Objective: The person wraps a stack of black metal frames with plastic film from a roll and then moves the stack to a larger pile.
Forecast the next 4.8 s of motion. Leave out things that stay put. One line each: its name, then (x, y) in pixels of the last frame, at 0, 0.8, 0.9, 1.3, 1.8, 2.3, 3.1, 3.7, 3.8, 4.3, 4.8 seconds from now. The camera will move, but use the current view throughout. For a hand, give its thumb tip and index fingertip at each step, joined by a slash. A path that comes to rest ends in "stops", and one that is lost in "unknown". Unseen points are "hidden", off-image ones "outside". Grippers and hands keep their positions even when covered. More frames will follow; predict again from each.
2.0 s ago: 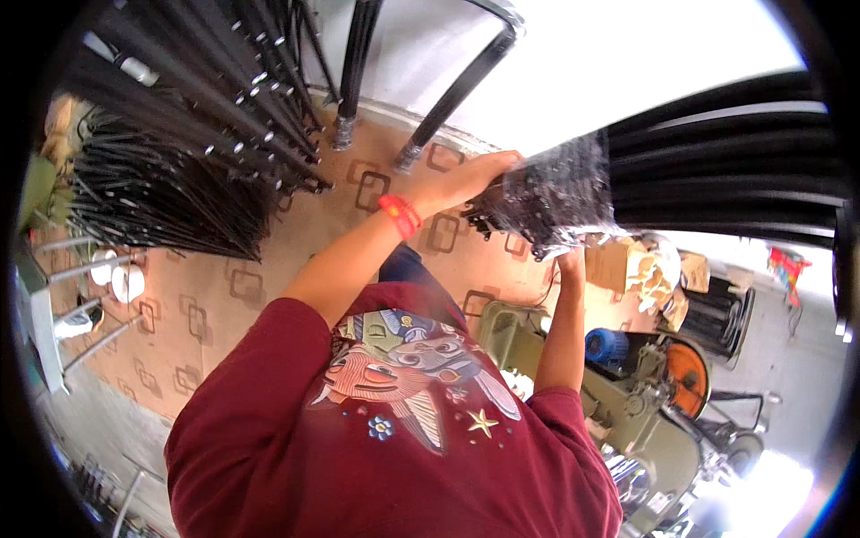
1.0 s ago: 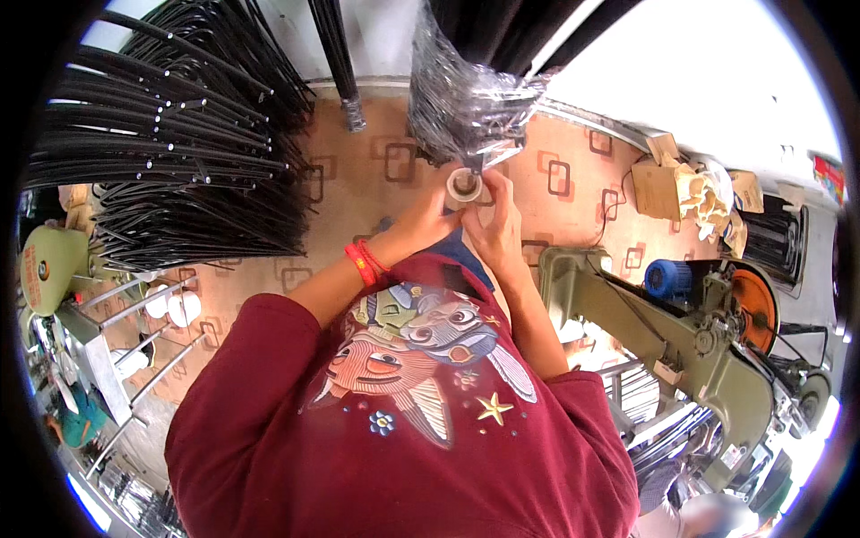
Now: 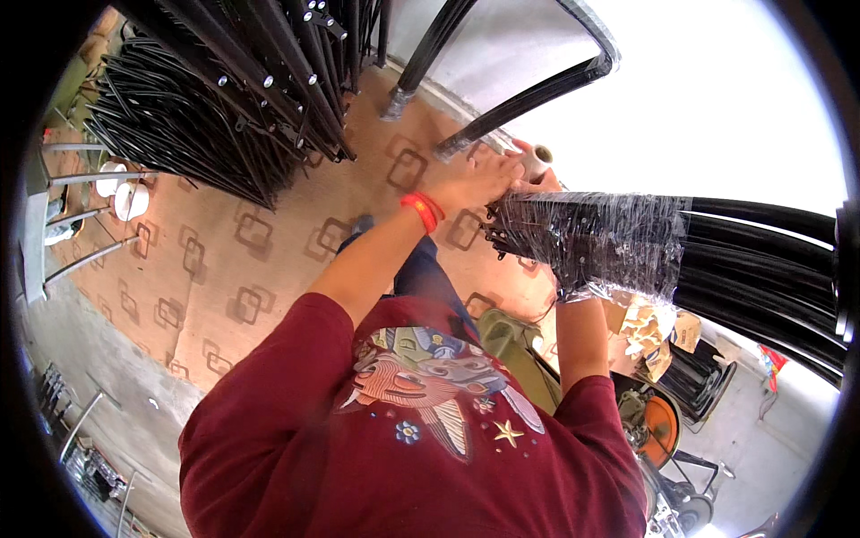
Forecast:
nearly empty plastic film roll with cardboard core: (535, 163) (555, 241) (555, 244) (562, 281) (523, 276) (519, 283) (506, 162) (531, 170) (533, 186) (538, 267) (534, 295)
bundle of black metal frame tubes: (672, 253) (688, 256) (687, 252) (667, 239) (687, 220) (680, 227) (680, 227) (673, 238) (673, 237) (680, 242) (642, 249)
left hand: (509, 176)/(509, 157) (534, 266)/(572, 198) (533, 264)/(568, 194) (531, 265)/(558, 185) (538, 256)/(537, 183) (491, 286)/(517, 267) (486, 140)/(482, 145) (505, 194)/(517, 166) (509, 177)/(516, 162) (541, 193)/(543, 199) (515, 189)/(517, 201)
right hand: (511, 173)/(512, 150) (578, 246)/(586, 235) (575, 251)/(584, 239) (546, 272)/(560, 262) (509, 273)/(537, 266) (503, 276)/(524, 267) (565, 195)/(557, 185) (574, 199)/(563, 185) (576, 204)/(565, 189) (565, 256)/(561, 239) (536, 294)/(550, 272)

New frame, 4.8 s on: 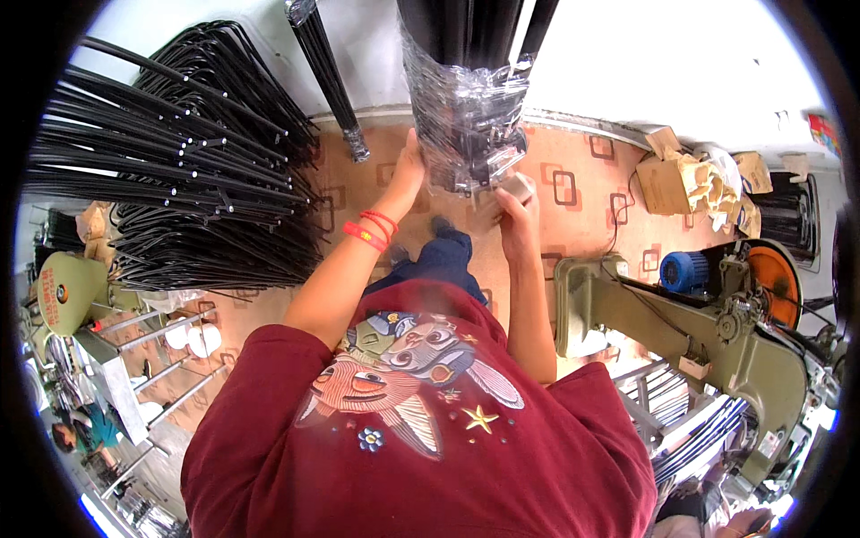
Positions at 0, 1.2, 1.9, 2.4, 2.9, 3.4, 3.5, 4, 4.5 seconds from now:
nearly empty plastic film roll with cardboard core: (503, 202) (405, 212) (403, 191) (440, 149) hidden hidden hidden (550, 187) (498, 184)
bundle of black metal frame tubes: (470, 67) (428, 84) (582, 60) (613, 58) (613, 58) (606, 57) (602, 53) (621, 61) (552, 34)
left hand: (413, 130)/(435, 138) (418, 227)/(403, 219) (407, 204)/(405, 205) (444, 175)/(432, 172) (422, 187)/(423, 158) (467, 189)/(450, 159) (468, 189)/(459, 162) (469, 165)/(472, 146) (434, 122)/(463, 115)
right hand: (499, 199)/(505, 172) (470, 143)/(462, 142) (475, 121)/(465, 128) (504, 119)/(492, 123) (504, 116)/(491, 116) (517, 115)/(503, 115) (512, 117)/(497, 118) (551, 152)/(534, 154) (516, 156)/(510, 144)

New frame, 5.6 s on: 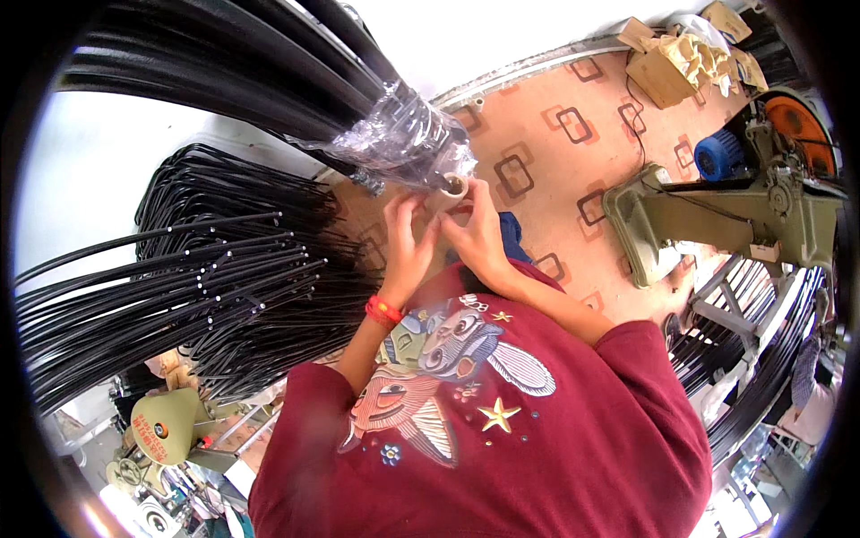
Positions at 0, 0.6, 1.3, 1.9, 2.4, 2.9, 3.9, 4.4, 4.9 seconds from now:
nearly empty plastic film roll with cardboard core: (447, 192) (403, 243) hidden hidden hidden (481, 138) (449, 193) (445, 217) (433, 238)
bundle of black metal frame tubes: (322, 94) (284, 139) (410, 66) (347, 80) (295, 94) (330, 78) (345, 104) (357, 124) (337, 152)
left hand: (433, 220)/(420, 199) (412, 258)/(386, 243) (394, 169)/(387, 151) (384, 166)/(393, 154) (428, 187)/(401, 147) (429, 175)/(394, 148) (469, 205)/(437, 192) (470, 215)/(445, 201) (463, 229)/(447, 221)
right hand: (444, 216)/(456, 184) (388, 139)/(377, 157) (396, 133)/(387, 131) (389, 107)/(385, 120) (391, 110)/(390, 86) (479, 166)/(472, 133) (461, 201)/(427, 146) (467, 210)/(415, 151) (446, 213)/(414, 165)

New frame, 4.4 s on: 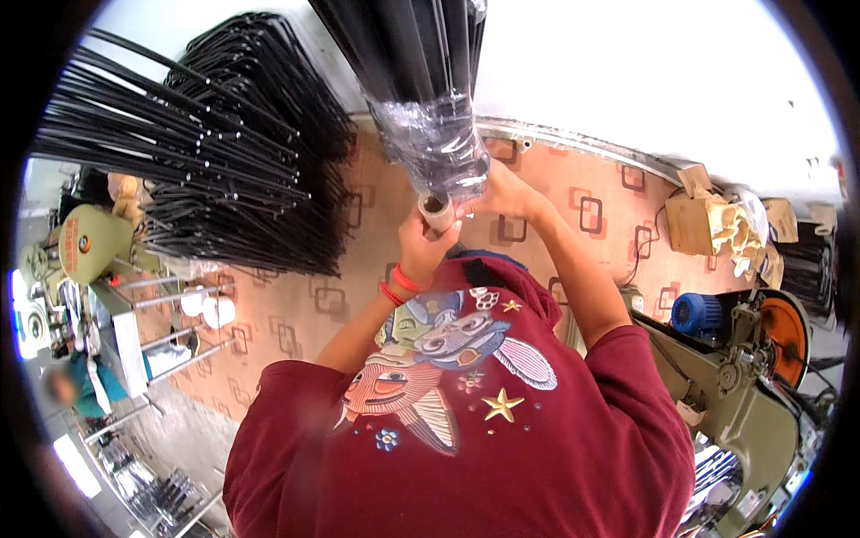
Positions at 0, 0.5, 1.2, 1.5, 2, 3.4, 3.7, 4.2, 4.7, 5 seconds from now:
nearly empty plastic film roll with cardboard core: (435, 211) (414, 222) (424, 223) (321, 279) (277, 283) (185, 300) (178, 317) (166, 289) (151, 288) (183, 309)
bundle of black metal frame tubes: (419, 87) (390, 98) (400, 81) (427, 87) (423, 24) stops
left hand: (456, 223)/(444, 199) (443, 231)/(434, 216) (449, 239)/(438, 218) (343, 295)/(344, 272) (254, 280)/(288, 265) (190, 314)/(182, 302) (182, 329)/(173, 320) (153, 299)/(149, 295) (155, 293)/(147, 286) (184, 313)/(189, 311)
right hand: (457, 217)/(448, 142) (438, 209)/(439, 154) (434, 186)/(451, 139) (436, 165)/(457, 135) (300, 262)/(298, 235) (193, 322)/(177, 286) (189, 338)/(169, 305) (171, 306)/(163, 279) (149, 300)/(149, 274) (174, 308)/(171, 297)

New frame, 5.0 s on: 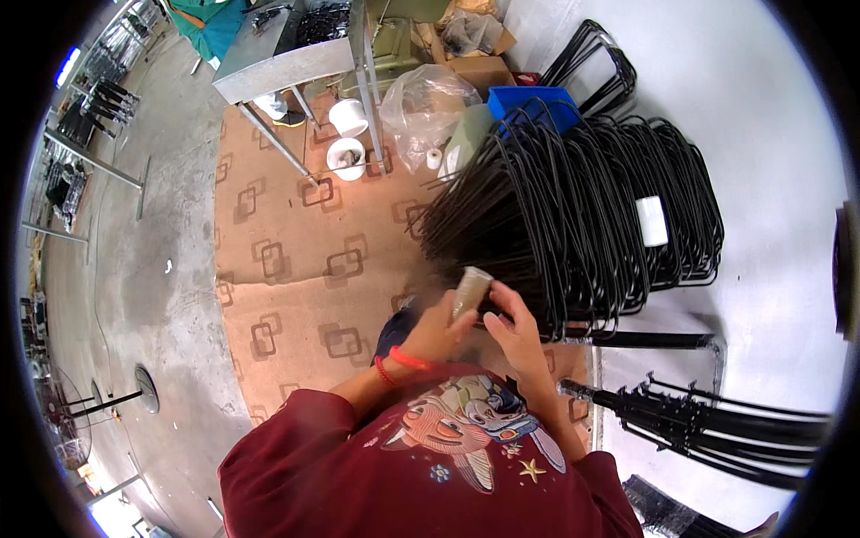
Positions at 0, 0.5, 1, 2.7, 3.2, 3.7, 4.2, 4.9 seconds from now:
nearly empty plastic film roll with cardboard core: (469, 295) (429, 172) hidden hidden hidden hidden hidden hidden
full white plastic film roll: (652, 221) (652, 221) (652, 221) (594, 435) (588, 461) (572, 458) (576, 481) (607, 484)
left hand: (472, 312)/(465, 303) (430, 173)/(433, 177) (425, 231)/(434, 230) (633, 436)/(632, 432) (628, 465)/(632, 461) (611, 459)/(602, 454) (665, 479)/(650, 477) (694, 394)/(682, 395)
right hand: (490, 315)/(494, 288) (484, 267)/(482, 256) (579, 250)/(575, 245) (600, 477)/(625, 436) (601, 497)/(608, 463) (600, 499)/(601, 461) (582, 514)/(609, 486) (617, 519)/(641, 490)

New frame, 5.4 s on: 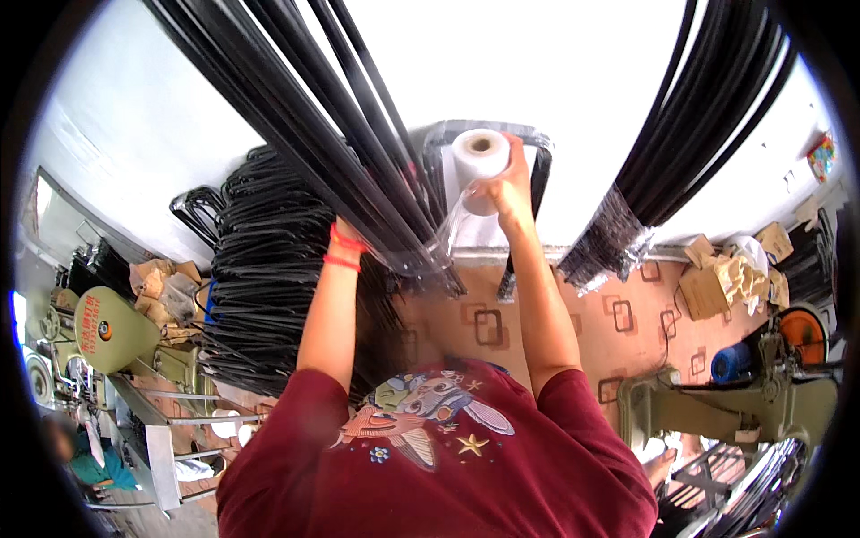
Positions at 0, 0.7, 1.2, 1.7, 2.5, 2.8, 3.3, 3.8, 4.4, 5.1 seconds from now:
full white plastic film roll: (481, 168) (402, 211) (341, 249) (349, 243) (349, 253) (388, 358) (463, 334) (476, 323) (425, 186) (351, 239)
bundle of black metal frame tubes: (329, 141) (331, 166) (386, 151) (406, 173) (405, 190) (422, 184) (369, 238) (369, 238) (360, 190) (373, 207)
left hand: (365, 178)/(390, 167) (368, 196)/(395, 184) (336, 227)/(345, 205) (381, 265)/(342, 238) (371, 279)/(347, 245) (398, 397)/(380, 328) (473, 373)/(435, 313) (424, 335)/(410, 303) (390, 224)/(398, 217) (328, 231)/(351, 223)
right hand: (473, 189)/(490, 136) (372, 157)/(354, 124) (339, 228)/(315, 216) (446, 161)/(443, 149) (412, 281)/(412, 278) (426, 293)/(417, 282) (510, 352)/(513, 321) (471, 354)/(488, 286) (420, 206)/(413, 177) (430, 236)/(405, 203)

